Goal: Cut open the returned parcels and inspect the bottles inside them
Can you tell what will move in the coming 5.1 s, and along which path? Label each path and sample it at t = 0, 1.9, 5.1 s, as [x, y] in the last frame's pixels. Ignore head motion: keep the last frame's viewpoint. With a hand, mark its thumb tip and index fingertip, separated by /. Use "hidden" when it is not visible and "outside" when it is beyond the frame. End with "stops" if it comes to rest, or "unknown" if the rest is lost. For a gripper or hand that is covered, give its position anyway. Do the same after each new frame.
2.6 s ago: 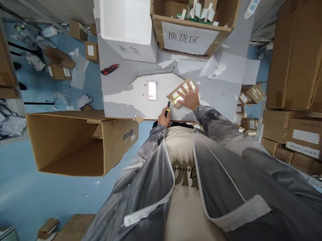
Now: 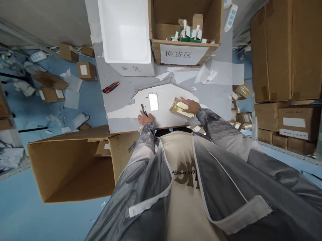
small taped cardboard parcel: [183, 108] [172, 112] [172, 114]
left hand: [148, 115]/[140, 111] [170, 114]/[170, 110] [173, 114]/[172, 109]
right hand: [183, 111]/[181, 97] [175, 119]/[184, 106] [173, 120]/[178, 118]

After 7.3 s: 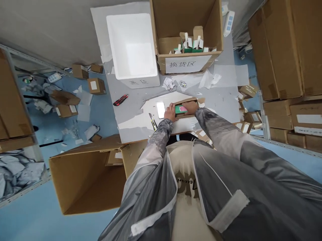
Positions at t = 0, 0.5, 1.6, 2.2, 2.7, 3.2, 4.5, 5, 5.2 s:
small taped cardboard parcel: [185, 109] [186, 112] [179, 94] [184, 92] stops
green and white product carton: [183, 108] [212, 98] [214, 114] [193, 117] [192, 115] [194, 116] [193, 115] [190, 116] [188, 116]
left hand: [177, 120]/[174, 104] [180, 124]/[177, 107] [174, 107]/[174, 106] [187, 112]/[183, 112] [178, 113]/[184, 114] [182, 111]/[189, 115] [188, 118]/[179, 114] [181, 118]/[174, 112] [184, 116]/[176, 109]
right hand: [185, 113]/[183, 107] [207, 101]/[207, 95] [197, 120]/[200, 109] [190, 124]/[187, 112] [191, 119]/[188, 106] [190, 120]/[186, 112] [205, 105]/[204, 112] [188, 121]/[190, 109] unknown

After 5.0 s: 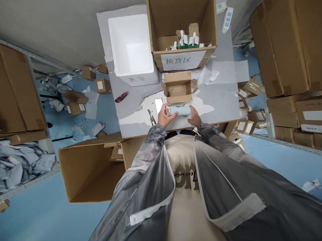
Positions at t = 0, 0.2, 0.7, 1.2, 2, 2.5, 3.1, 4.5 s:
pale blue bottle with silver cap: [178, 110] [180, 110] [165, 112] [165, 113] [181, 118] [181, 98] [172, 103] [175, 110]
left hand: [177, 113]/[171, 107] [181, 112]/[173, 104] [163, 112]/[153, 108] [165, 114]/[153, 107] [175, 90]/[180, 94] [173, 98]/[178, 89] [169, 94]/[181, 103] [183, 113]/[176, 105]

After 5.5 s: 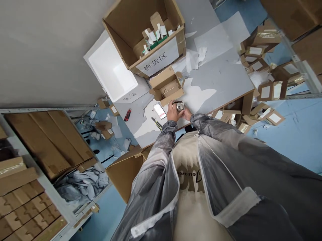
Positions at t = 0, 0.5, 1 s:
green and white product carton: [182, 109] [177, 106] [165, 101]
left hand: [186, 109]/[179, 103] [181, 110]/[173, 106] [165, 103]/[151, 97]
right hand: [182, 105]/[177, 110] [183, 103]/[181, 105] [178, 88]/[174, 93]

